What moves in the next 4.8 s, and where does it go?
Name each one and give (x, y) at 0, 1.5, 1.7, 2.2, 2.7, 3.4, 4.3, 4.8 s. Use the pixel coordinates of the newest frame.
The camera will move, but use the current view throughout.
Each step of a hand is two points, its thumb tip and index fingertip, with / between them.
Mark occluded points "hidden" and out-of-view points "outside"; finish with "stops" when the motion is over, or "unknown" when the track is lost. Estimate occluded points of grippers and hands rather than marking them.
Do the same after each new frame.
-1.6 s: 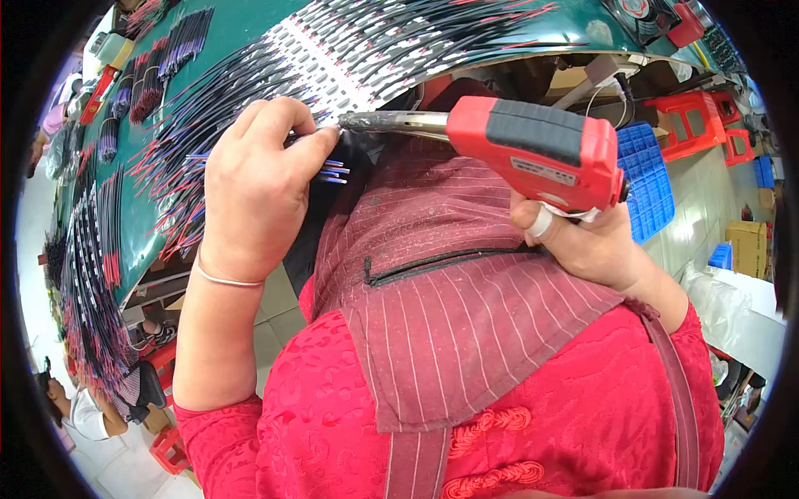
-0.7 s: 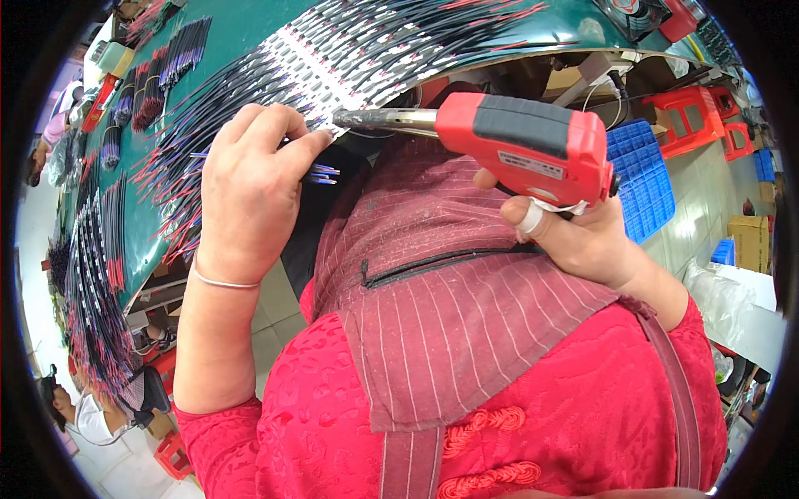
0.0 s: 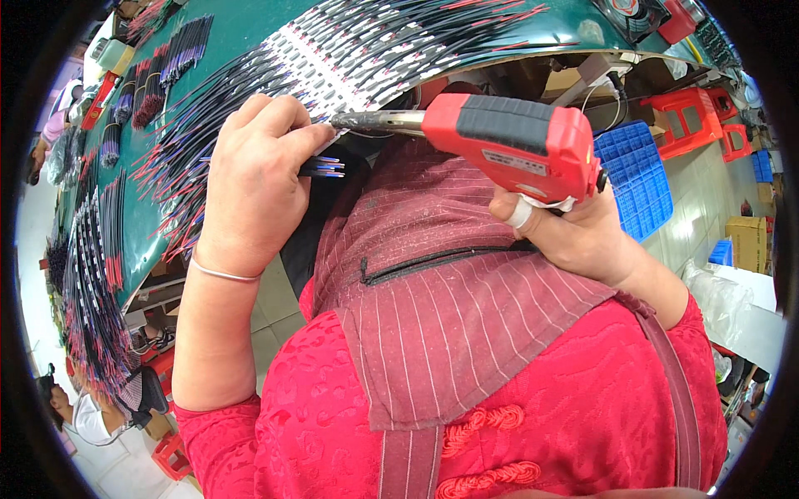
red soldering gun: (512, 147) (602, 54) (601, 23) outside outside outside outside outside
white circuit board panel with wires: (320, 65) (320, 65) (320, 65) (320, 65) (320, 65) (293, 100) (298, 91) (302, 83)
small bunch of blue-tipped wires: (315, 166) (145, 157) (142, 174) (152, 78) hidden hidden hidden hidden
left hand: (297, 152)/(323, 133) (160, 143)/(155, 124) (159, 147)/(157, 131) (162, 55)/(169, 43) (224, 16)/(213, 2) (289, 131)/(240, 72) (294, 54)/(294, 27) (295, 52)/(297, 28)
right hand: (494, 211)/(494, 178) (578, 92)/(555, 73) (597, 53)/(570, 34) outside outside outside outside outside

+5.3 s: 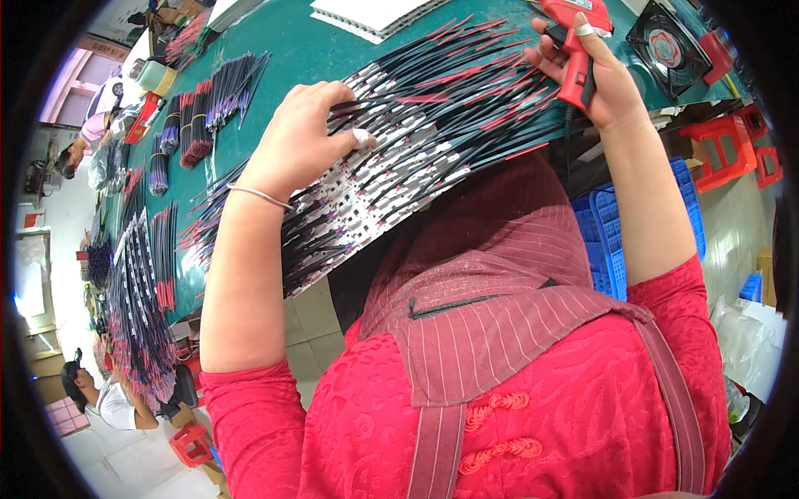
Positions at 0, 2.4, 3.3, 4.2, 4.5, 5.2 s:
red soldering gun: (577, 19) (563, 18) (562, 12) (572, 50) (572, 54) (573, 62)
white circuit board panel with wires: (343, 165) (344, 158) (365, 132) (357, 147) (356, 147) (355, 162)
few loose red-tipped black wires: (385, 104) hidden hidden (430, 147) (423, 178) (332, 185)
left hand: (360, 137)/(349, 101) (319, 176)/(282, 122) (363, 194)/(365, 147) (366, 186)/(373, 151) (373, 204)/(378, 170) (349, 214)/(358, 185)
right hand: (588, 20)/(553, 15) (568, 21)/(534, 14) (567, 18)/(536, 11) (582, 13)/(542, 9) stops

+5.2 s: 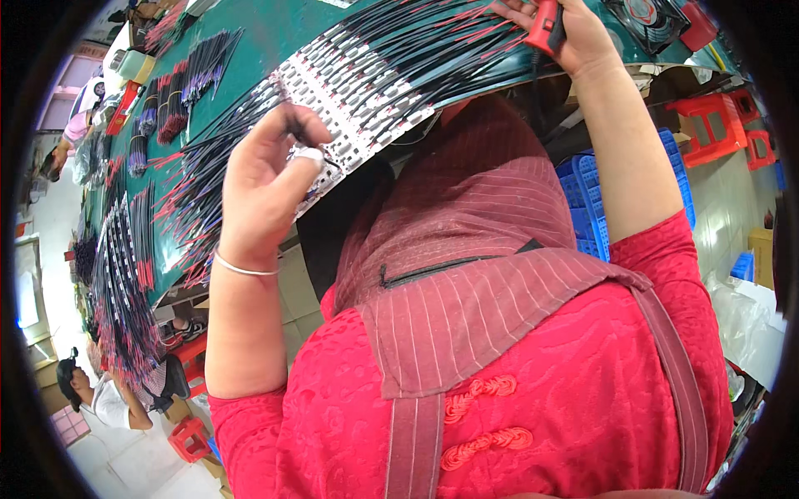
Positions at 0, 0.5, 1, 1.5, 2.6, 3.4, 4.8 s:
red soldering gun: (548, 17) (549, 14) outside outside outside outside hidden
thick bundle of blue-tipped wires: (210, 62) (210, 62) (210, 62) (210, 62) (210, 62) (210, 62) (221, 39)
few loose red-tipped black wires: (297, 131) (227, 232) hidden hidden hidden hidden hidden
left hand: (315, 160)/(323, 130) (248, 228)/(261, 211) (323, 210)/(290, 117) (335, 157)/(296, 93) (314, 136)/(260, 102) (299, 127)/(251, 88) (212, 47)/(206, 51)

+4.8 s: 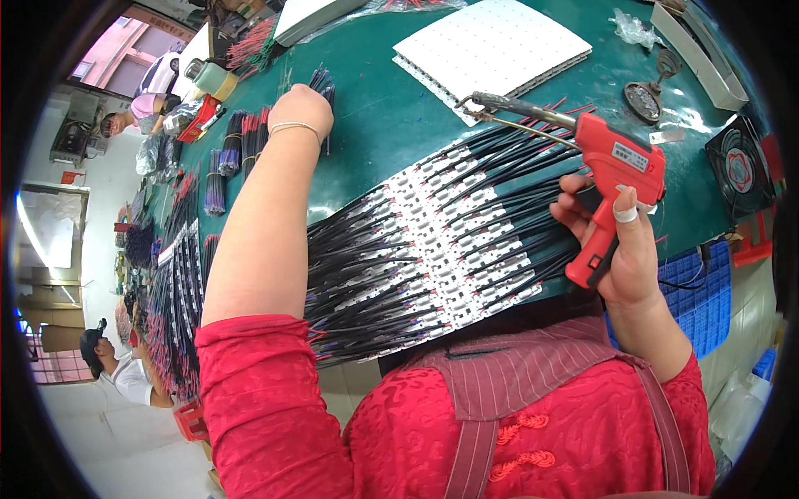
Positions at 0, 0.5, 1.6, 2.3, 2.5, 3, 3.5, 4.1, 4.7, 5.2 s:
red soldering gun: hidden (621, 164) (629, 166) (593, 158) (605, 158) (595, 154) (624, 162) (625, 158) (621, 164) (550, 200)
thick bundle of blue-tipped wires: (318, 95) (300, 87) (326, 89) (307, 120) (320, 113) (301, 109) (377, 236) (329, 224) (365, 221) (366, 211)
left hand: (308, 104)/(301, 104) (290, 102)/(289, 98) (328, 103)/(318, 100) (297, 90)/(304, 87) (297, 79)/(302, 71) (295, 87)/(304, 82) (390, 168)/(417, 135) (381, 214)/(394, 191) (353, 211)/(383, 183) (354, 206)/(384, 184)

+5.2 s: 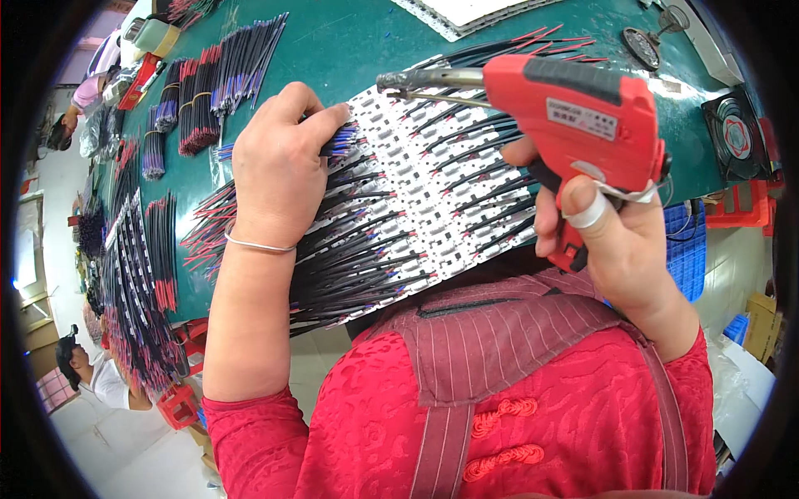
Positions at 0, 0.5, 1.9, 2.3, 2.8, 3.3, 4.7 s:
red soldering gun: (574, 122) (529, 125) (486, 127) (517, 102) (494, 123) (491, 123) (505, 126)
right hand: (569, 183)/(529, 140) (514, 204)/(500, 135) (469, 196)/(467, 143) (488, 190)/(478, 125) (473, 192)/(468, 143) (472, 193)/(470, 151) (488, 194)/(478, 141)

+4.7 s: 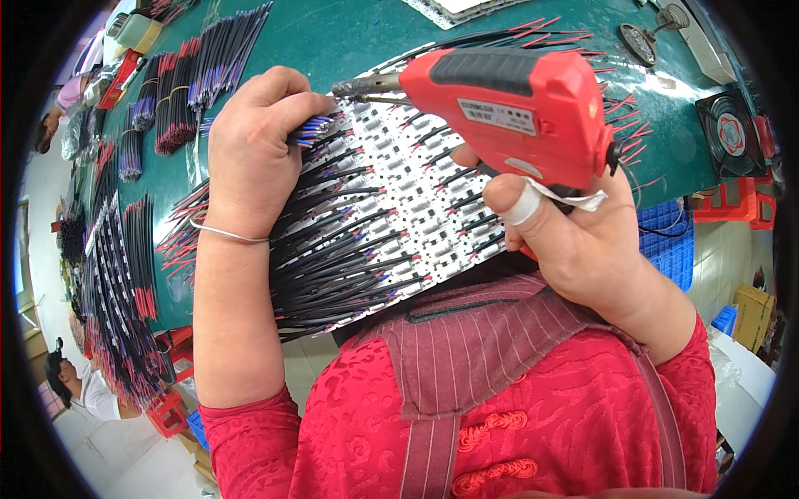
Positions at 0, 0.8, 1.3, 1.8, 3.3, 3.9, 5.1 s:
red soldering gun: (509, 115) (503, 111) (514, 92) (501, 92) (541, 94) (576, 135) (543, 153)
thick bundle of blue-tipped wires: (300, 131) (302, 134) (303, 135) (303, 135) (304, 132) (269, 124) (319, 156)
left hand: (280, 129)/(324, 99) (283, 130)/(325, 102) (288, 129)/(327, 101) (296, 126)/(328, 102) (293, 134)/(326, 99) (267, 114)/(290, 57) (311, 140)/(331, 122)
right hand: (491, 189)/(478, 131) (481, 195)/(481, 153) (497, 161)/(479, 121) (481, 156)/(471, 123) (524, 160)/(500, 115) (538, 207)/(523, 164) (510, 238)/(505, 169)

